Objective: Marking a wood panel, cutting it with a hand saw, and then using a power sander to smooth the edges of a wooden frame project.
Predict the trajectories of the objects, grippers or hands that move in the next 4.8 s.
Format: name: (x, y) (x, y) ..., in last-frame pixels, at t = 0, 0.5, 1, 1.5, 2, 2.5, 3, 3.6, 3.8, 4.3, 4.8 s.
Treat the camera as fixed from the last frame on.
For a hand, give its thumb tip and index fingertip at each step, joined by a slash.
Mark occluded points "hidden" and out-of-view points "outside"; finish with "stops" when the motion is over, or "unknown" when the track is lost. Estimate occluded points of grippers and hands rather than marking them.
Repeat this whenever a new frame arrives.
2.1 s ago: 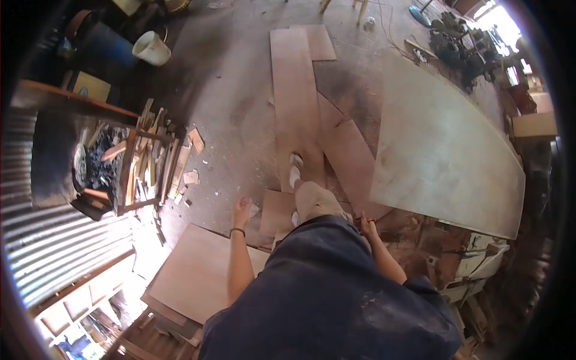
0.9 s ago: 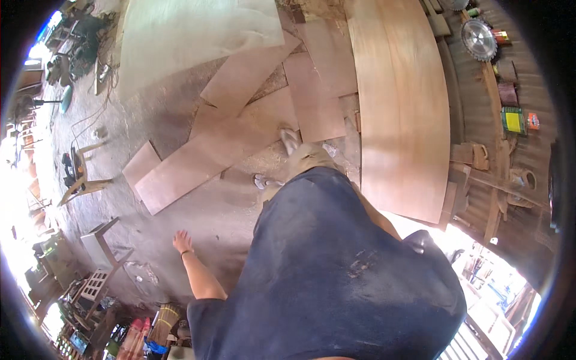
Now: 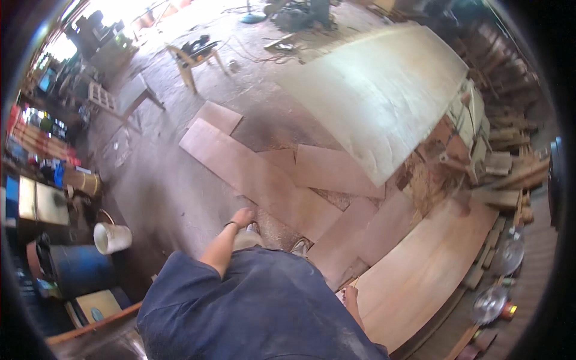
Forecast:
yellow pencil: (347, 286) (313, 209) (301, 187) (203, 99) (216, 205) hidden hidden (156, 246) (162, 242) (159, 234) hidden
left hand: (246, 214)/(245, 213) (217, 270)/(218, 271) (190, 197)/(194, 204) (160, 173)/(161, 177) (127, 31)/(133, 37) (63, 52)/(61, 52) (27, 139)/(22, 142) (28, 150)/(22, 151) (30, 137)/(23, 139) (30, 109)/(27, 109) (30, 107)/(29, 117)
right hand: (344, 280)/(341, 283) (309, 209)/(306, 210) (294, 192)/(294, 199) (200, 99)/(202, 105) (209, 203)/(208, 207) (168, 206)/(167, 209) (159, 240)/(156, 238) (156, 239)/(154, 238) (161, 236)/(160, 234) (159, 222)/(157, 222) (155, 218)/(154, 219)

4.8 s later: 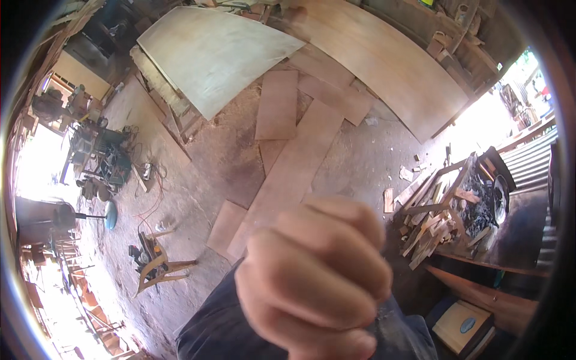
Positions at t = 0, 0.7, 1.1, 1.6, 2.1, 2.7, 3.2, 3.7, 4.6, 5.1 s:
yellow pencil: hidden hidden hidden (322, 189) (313, 183) (348, 185) (375, 187) (399, 235) (418, 123) (416, 79)
left hand: outside/(381, 351) outside outside (126, 267)/(132, 264) (138, 274)/(150, 275) (246, 304)/(267, 267) (362, 278)/(395, 247) (400, 170)/(410, 181) (334, 106)/(331, 112) (329, 116)/(327, 122)
right hand: (351, 256)/(352, 259) (315, 272)/(318, 267) (351, 208)/(352, 211) (316, 197)/(320, 201) (293, 189)/(299, 193) (292, 185)/(297, 187) (365, 197)/(364, 204) (391, 238)/(388, 244) (386, 152)/(383, 157) (412, 81)/(410, 86)

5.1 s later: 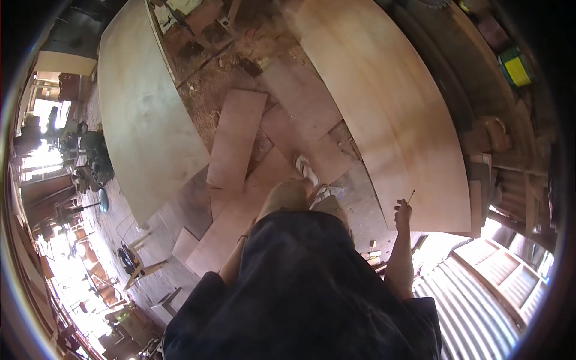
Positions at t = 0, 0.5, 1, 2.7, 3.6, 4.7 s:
yellow pencil: (410, 197) (384, 154) (343, 137) (328, 72) (262, 114) (254, 138)
short rectangular plywood panel: (301, 95) (301, 95) (301, 95) (281, 144) (228, 158) (197, 171)
left hand: (262, 215)/(263, 213) (309, 190)/(299, 184) (324, 200)/(301, 194) (264, 145)/(253, 151) (167, 160)/(151, 153) (147, 187)/(143, 188)
right hand: (402, 200)/(396, 202) (375, 156)/(371, 162) (334, 139)/(336, 142) (324, 77)/(338, 98) (252, 118)/(267, 117) (247, 140)/(257, 145)

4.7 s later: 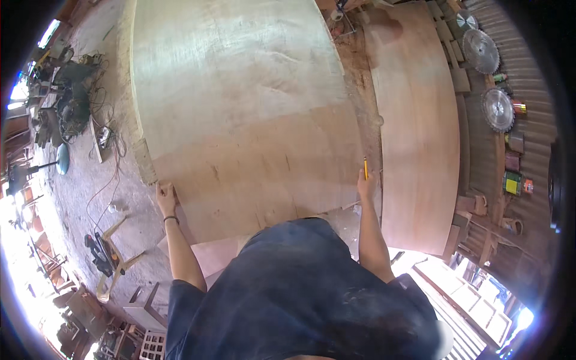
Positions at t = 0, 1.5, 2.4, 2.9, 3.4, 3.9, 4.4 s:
yellow pencil: (365, 168) (372, 106) (374, 105) (365, 109) (382, 100) (326, 98) (170, 147)
short rectangular plywood panel: (265, 175) (270, 187) (273, 182) (276, 186) (267, 189) (263, 188) (261, 179)
left hand: (171, 183)/(158, 181) (163, 198)/(155, 191) (167, 177)/(157, 174) (234, 179)/(209, 158) (251, 177)/(218, 154) (257, 174)/(224, 150) (264, 162)/(237, 147)
right hand: (360, 168)/(362, 173) (356, 108)/(358, 106) (359, 114)/(362, 113) (353, 112)/(354, 111) (380, 90)/(374, 93) (312, 96)/(323, 102) (162, 152)/(166, 152)

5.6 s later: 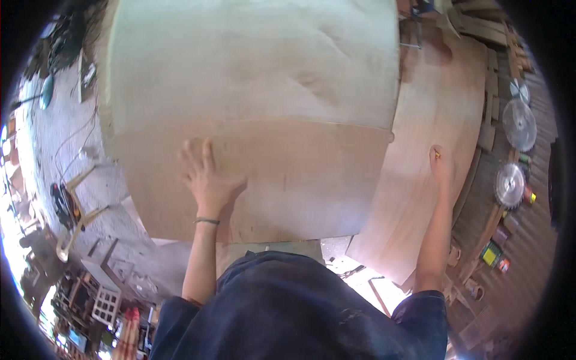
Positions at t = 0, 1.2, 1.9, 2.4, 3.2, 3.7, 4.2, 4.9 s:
yellow pencil: (437, 155) (355, 246) (373, 316) (422, 301) (190, 322) (130, 316) (81, 277) hidden
short rectangular plywood panel: (256, 182) (258, 200) (305, 211) (390, 223) hidden hidden hidden hidden
left hand: (242, 178)/(209, 138) (153, 237)/(145, 232) (196, 309)/(177, 300) (222, 300)/(210, 291) (189, 333)/(183, 328) (127, 319)/(127, 316) (80, 284)/(80, 280) (72, 241)/(72, 238)
right hand: (428, 152)/(431, 153) (346, 239)/(343, 234) (354, 316)/(365, 306) (417, 292)/(419, 293) (191, 315)/(193, 312) (137, 317)/(137, 314) (86, 278)/(85, 271) (68, 210)/(70, 206)

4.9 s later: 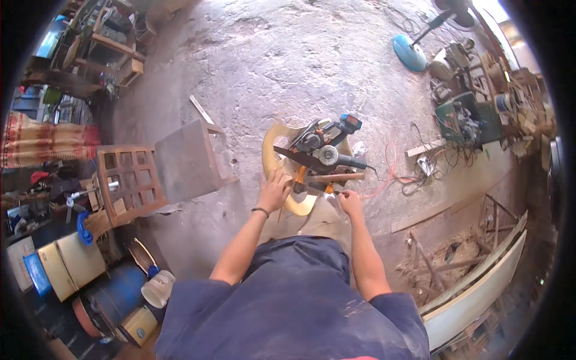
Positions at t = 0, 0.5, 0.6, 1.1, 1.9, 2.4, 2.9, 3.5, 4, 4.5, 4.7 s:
hand saw with dark handle: (306, 161) (306, 161) (306, 161) (321, 164) (321, 158) (321, 150) (269, 156) (254, 279) (324, 342) (304, 356) outside
left hand: (289, 187)/(286, 177) (282, 192)/(279, 191) (284, 191)/(281, 191) (300, 180)/(298, 181) (400, 273)/(394, 270) (400, 269)/(400, 265) (369, 285)/(377, 281) (378, 300)/(371, 304) (365, 288)/(365, 285) (341, 326)/(344, 327) (337, 335)/(341, 333)
right hand: (340, 193)/(342, 191) (343, 181)/(350, 180) (345, 181)/(352, 179) (353, 171)/(355, 167) (343, 144)/(342, 140) (331, 144)/(328, 147) (268, 165)/(264, 167) (265, 294)/(267, 296) (315, 345)/(317, 344) (294, 359)/(294, 359) outside

